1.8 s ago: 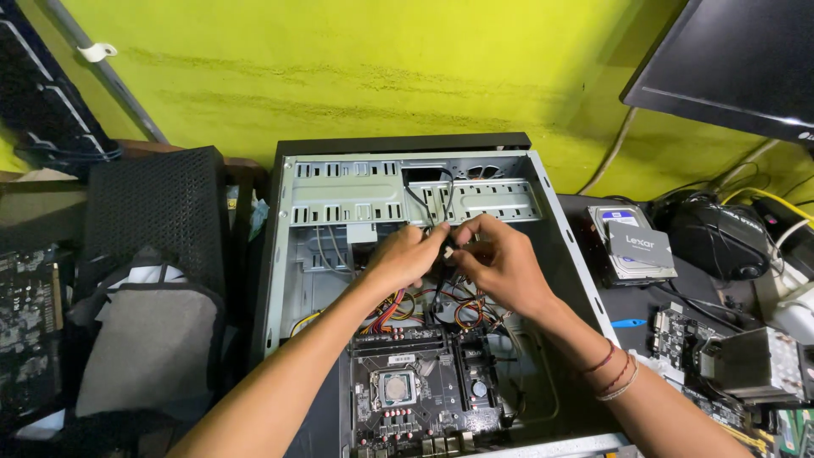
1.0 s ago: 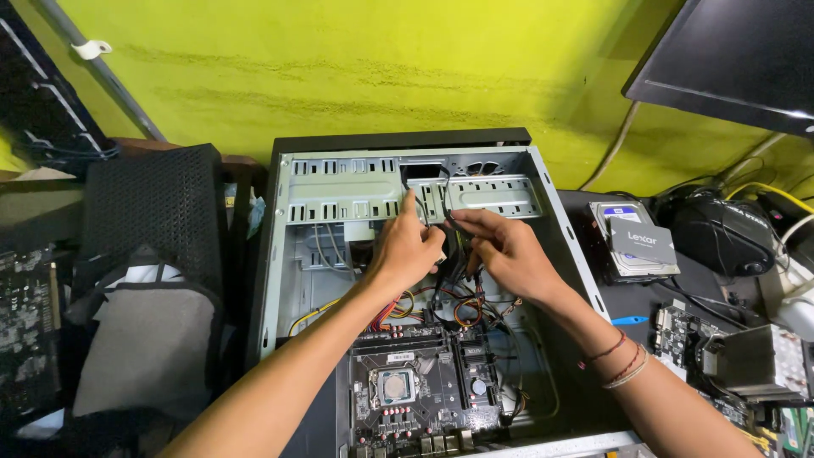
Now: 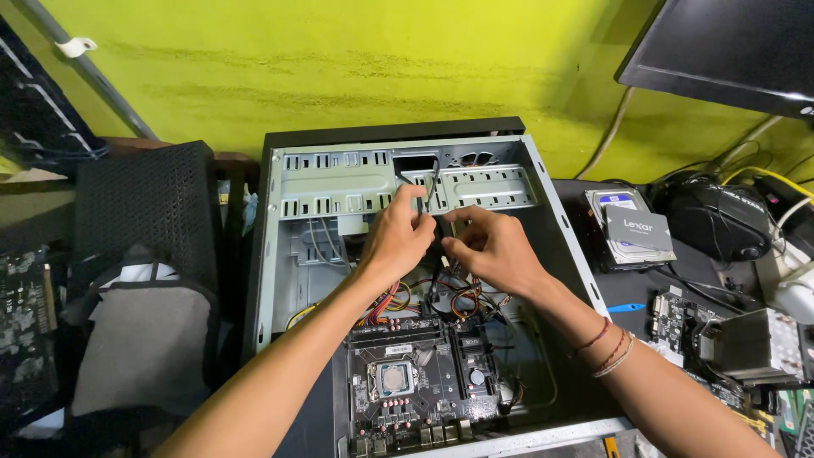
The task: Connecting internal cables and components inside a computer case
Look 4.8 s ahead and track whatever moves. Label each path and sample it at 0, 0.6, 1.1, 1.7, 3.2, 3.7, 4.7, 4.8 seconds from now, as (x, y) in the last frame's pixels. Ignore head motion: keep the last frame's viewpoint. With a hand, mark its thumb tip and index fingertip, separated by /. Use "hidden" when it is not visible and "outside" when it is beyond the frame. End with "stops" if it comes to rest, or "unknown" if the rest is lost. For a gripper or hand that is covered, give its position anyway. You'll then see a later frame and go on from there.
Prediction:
thick black cable with beige connector: (431, 197) (433, 195) (432, 194) (430, 195) (443, 192) (448, 203) (424, 199) (426, 200)
left hand: (427, 218)/(425, 196) (427, 215)/(429, 205) (429, 215)/(428, 205) (430, 213)/(421, 230) (436, 243)/(426, 210) (440, 235)/(424, 251) (432, 228)/(421, 243) (434, 225)/(417, 247)
right hand: (449, 246)/(445, 222) (428, 281)/(433, 228) (436, 277)/(436, 238) (442, 267)/(445, 261) (453, 252)/(443, 202) (469, 234)/(451, 204) (437, 261)/(441, 238) (437, 265)/(441, 241)

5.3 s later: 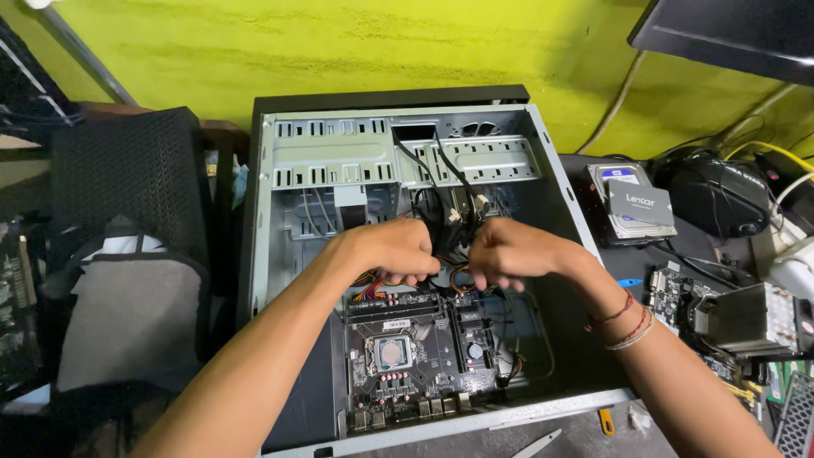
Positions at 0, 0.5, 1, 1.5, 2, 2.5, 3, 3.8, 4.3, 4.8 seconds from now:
black SATA data cables: (444, 248) (435, 241) (435, 237) (437, 236) (447, 222) (460, 216) (473, 232) (468, 250) (475, 220) (467, 200)
left hand: (432, 274)/(418, 282) (411, 294)/(426, 275) (402, 305)/(418, 276) (408, 297)/(429, 282) (425, 297)/(427, 285) (453, 264)/(441, 273) (461, 270)/(460, 272) (431, 268)/(419, 278) (450, 257)/(448, 269) (460, 240)/(458, 254)
right hand: (470, 267)/(481, 288) (485, 290)/(483, 295) (493, 288)/(486, 298) (490, 294)/(477, 300) (493, 300)/(480, 306) (487, 299)/(480, 305) (452, 289)/(464, 297) (481, 296)/(473, 310) (467, 274)/(467, 289) (466, 301)/(478, 293)

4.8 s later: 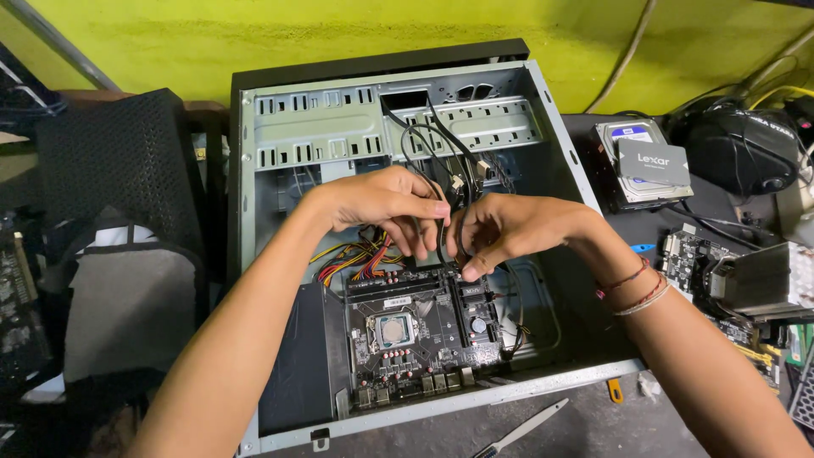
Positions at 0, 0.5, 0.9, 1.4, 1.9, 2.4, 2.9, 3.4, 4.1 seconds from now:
black SATA data cables: (445, 172) (448, 115) (544, 81) (468, 113) (488, 107) (478, 137) stops
left hand: (450, 214)/(451, 228) (447, 163)/(460, 164) (454, 200)/(460, 191) (434, 230)/(435, 224) (434, 228)/(435, 222) (434, 241)/(435, 229) (425, 292)/(435, 277) (413, 284)/(432, 272) (418, 276)/(432, 273)
right hand: (459, 278)/(473, 269) (465, 237)/(464, 224) (503, 130)/(496, 126) (490, 199)/(487, 148) (483, 200)/(499, 150) (490, 233)/(507, 229) (484, 276)/(471, 272) (492, 283)/(491, 280) (507, 280)/(523, 277)

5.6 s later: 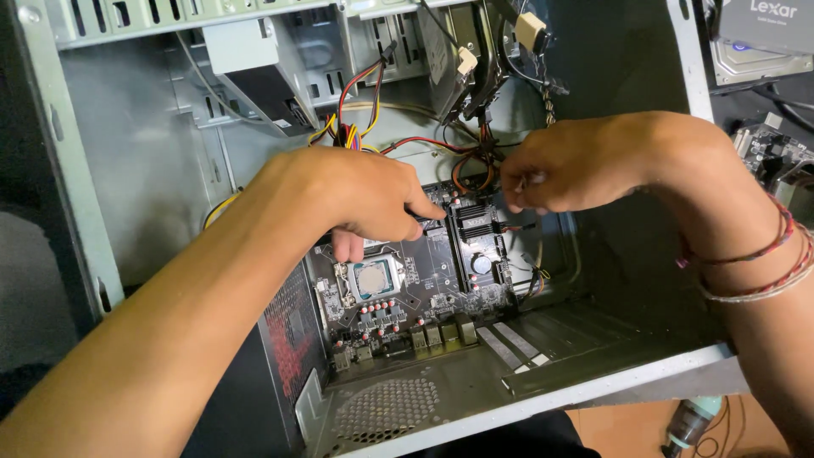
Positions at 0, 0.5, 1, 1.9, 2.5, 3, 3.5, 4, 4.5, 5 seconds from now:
left hand: (412, 228)/(441, 218) (410, 231)/(449, 213) (403, 224)/(450, 216) (423, 228)/(440, 209) (419, 236)/(408, 236) (415, 237)/(402, 236) (417, 235)/(397, 237) (370, 242)/(356, 261) (368, 239)/(406, 238) (370, 231)/(392, 249)
right hand: (531, 196)/(523, 216) (530, 195)/(525, 216) (526, 193)/(524, 215) (531, 194)/(523, 214) (525, 199)/(525, 216) (513, 199)/(541, 214) (519, 199)/(533, 209) (513, 198)/(526, 211) (524, 197)/(534, 213) (514, 199)/(533, 211)

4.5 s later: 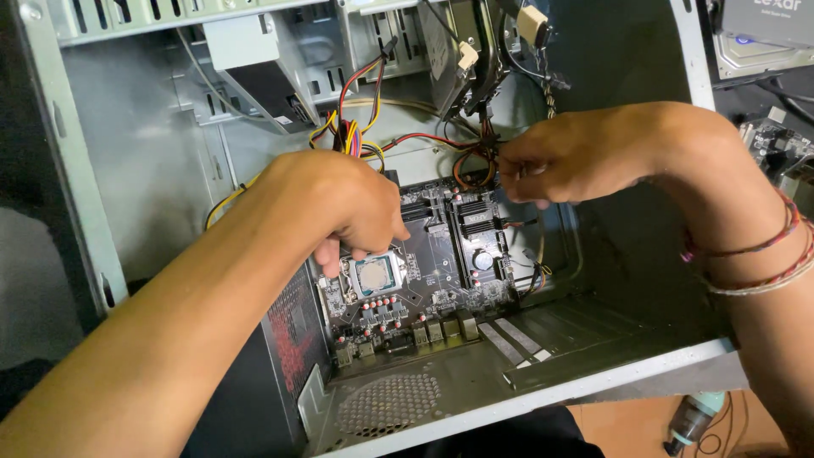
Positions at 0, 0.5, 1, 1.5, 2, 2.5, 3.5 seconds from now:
red, orange and black power wires: (473, 167) (473, 167) (473, 167) (473, 167) (476, 162) (462, 154) (459, 156)
left hand: (368, 235)/(407, 234) (370, 227)/(392, 245) (368, 225)/(362, 253) (403, 240)/(360, 231) (416, 196)/(470, 168) (429, 202)/(446, 151) (430, 210)/(443, 152)
right hand: (524, 192)/(535, 208) (514, 194)/(533, 206) (525, 208)/(528, 210) (544, 189)/(533, 192) (534, 185)/(505, 169) (535, 186)/(511, 175) (503, 174)/(502, 172)

